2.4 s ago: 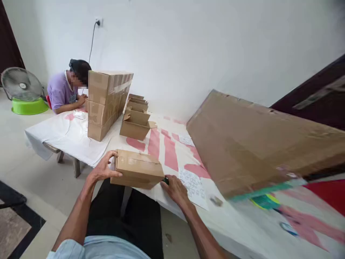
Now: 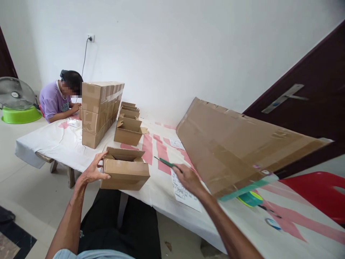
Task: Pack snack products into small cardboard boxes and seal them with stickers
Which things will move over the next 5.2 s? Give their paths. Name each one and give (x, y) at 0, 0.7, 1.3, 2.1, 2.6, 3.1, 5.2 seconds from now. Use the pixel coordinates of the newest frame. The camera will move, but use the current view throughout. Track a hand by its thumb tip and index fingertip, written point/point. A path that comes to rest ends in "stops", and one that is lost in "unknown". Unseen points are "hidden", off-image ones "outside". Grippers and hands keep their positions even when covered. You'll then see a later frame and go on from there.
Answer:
small cardboard box: (125, 170) (125, 169) (125, 168) (125, 168) (126, 169) (127, 169) (138, 179)
green utility knife: (168, 164) (166, 172) (164, 186) stops
left hand: (110, 177)/(108, 152) (106, 157)/(108, 150) (113, 175)/(107, 149) (116, 171)/(110, 150) (104, 157)/(103, 146) (99, 157)/(99, 148) (117, 189)/(115, 158)
right hand: (173, 166)/(171, 168) (142, 169)/(140, 163) (145, 189)/(140, 182) (140, 170)/(141, 162) (151, 165)/(148, 169) (154, 169)/(153, 172) unknown

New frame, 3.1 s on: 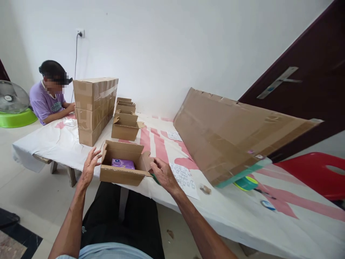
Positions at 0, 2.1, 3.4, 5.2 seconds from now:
small cardboard box: (125, 165) (135, 174) (132, 163) (132, 163)
purple packet: (123, 165) hidden (135, 143) (136, 115)
left hand: (96, 155)/(95, 146) (115, 185)/(112, 155) (116, 148)/(112, 133) (127, 116)/(124, 104)

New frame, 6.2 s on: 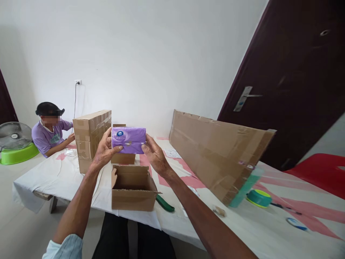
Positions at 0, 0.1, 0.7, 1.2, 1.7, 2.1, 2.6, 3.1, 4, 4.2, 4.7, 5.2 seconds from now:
small cardboard box: (133, 189) (133, 189) (133, 189) (133, 189) (133, 189) (133, 189) (133, 189) (133, 189) (133, 189) (135, 190) (136, 194) (139, 198)
purple packet: (129, 140) (123, 137) (111, 150) (124, 160) (127, 159) (126, 161) (123, 158) stops
left hand: (123, 147)/(115, 127) (118, 145)/(109, 126) (110, 156)/(103, 149) (122, 165)/(119, 158) (123, 165)/(119, 159) (129, 168)/(130, 166) (127, 163)/(128, 162) (110, 186)/(109, 169) (116, 193)/(108, 173) (120, 185)/(113, 169) (111, 200)/(109, 174) (108, 203)/(109, 176)
right hand: (142, 144)/(139, 133) (147, 148)/(144, 139) (159, 199)/(158, 195) (165, 205)/(160, 197) (163, 201)/(162, 196) (164, 201)/(163, 196) (164, 201)/(163, 196) (165, 205)/(162, 198) (163, 186)/(161, 185) (151, 180)/(152, 176) (163, 196)/(160, 186) (165, 200)/(164, 201)

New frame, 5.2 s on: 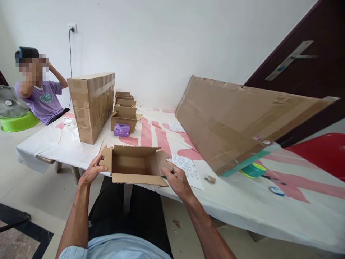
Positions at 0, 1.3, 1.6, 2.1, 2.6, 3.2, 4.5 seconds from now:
small cardboard box: (136, 165) (138, 167) (142, 169) (145, 167) (139, 163) (136, 166) (117, 159)
left hand: (106, 169)/(107, 145) (115, 159)/(118, 147) (113, 180)/(111, 149) (121, 178)/(116, 148) (120, 172)/(114, 148) (114, 166)/(114, 154) (97, 165)/(101, 161)
right hand: (162, 167)/(160, 168) (156, 169)/(157, 169) (161, 167)/(162, 172) (162, 167)/(161, 168) (161, 163)/(160, 168) (158, 159)/(157, 165) (132, 172)/(139, 151)

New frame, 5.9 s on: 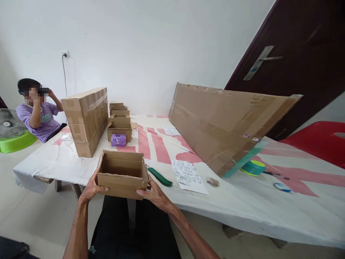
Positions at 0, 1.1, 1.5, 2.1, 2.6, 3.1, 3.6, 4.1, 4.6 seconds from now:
small cardboard box: (123, 176) (122, 139) (122, 137) (122, 135) (120, 138) (117, 140) stops
left hand: (107, 190)/(105, 172) (113, 152)/(109, 153) (123, 149)/(122, 155) (122, 146)/(120, 152) (120, 149)/(119, 154) (118, 164)/(118, 158) (119, 174)/(121, 169) (117, 158)/(118, 155) (117, 155)/(119, 154)
right hand: (137, 189)/(138, 169) (134, 158)/(135, 149) (153, 169)/(153, 165) (159, 170)/(158, 167) (158, 172)/(157, 170) (157, 177)/(157, 174) (156, 177)/(156, 175) (157, 174)/(156, 172) (157, 173)/(156, 171)

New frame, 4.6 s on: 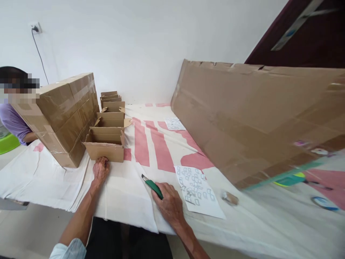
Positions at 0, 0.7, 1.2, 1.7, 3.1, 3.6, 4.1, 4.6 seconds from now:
small taped cardboard box: hidden hidden outside outside (95, 203) (108, 222) (113, 229) outside
left hand: (107, 164)/(108, 163) (110, 167)/(109, 166) (116, 198)/(119, 196) (113, 205)/(117, 204) (80, 215)/(80, 185) (90, 233)/(84, 193) (101, 245)/(92, 202) (111, 249)/(96, 205)
right hand: (155, 189)/(154, 185) (154, 187)/(152, 185) (151, 186)/(150, 184) (152, 187)/(149, 183) (124, 204)/(126, 182) (145, 201)/(142, 184) (154, 199)/(147, 184) (106, 228)/(100, 221)

